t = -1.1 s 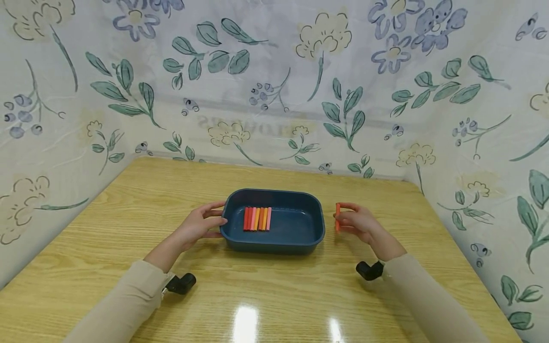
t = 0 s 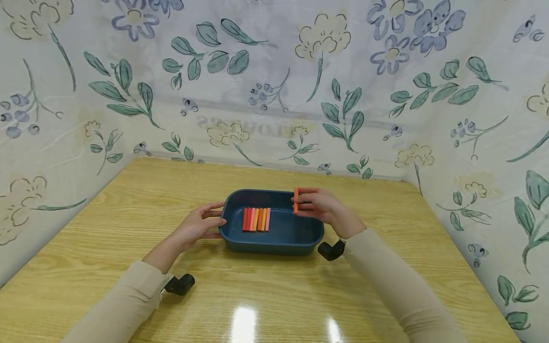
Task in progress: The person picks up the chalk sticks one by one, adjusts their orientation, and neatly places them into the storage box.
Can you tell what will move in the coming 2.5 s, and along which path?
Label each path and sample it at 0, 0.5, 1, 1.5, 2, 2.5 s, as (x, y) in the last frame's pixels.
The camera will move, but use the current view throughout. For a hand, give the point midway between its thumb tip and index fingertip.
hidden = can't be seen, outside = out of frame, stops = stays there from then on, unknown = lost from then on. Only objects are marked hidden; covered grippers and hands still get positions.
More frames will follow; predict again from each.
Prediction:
orange chalk stick: (296, 200) (278, 196) (272, 208) (272, 219) stops
right hand: (282, 193) (265, 191) (256, 206) (258, 217) (260, 210) (267, 195)

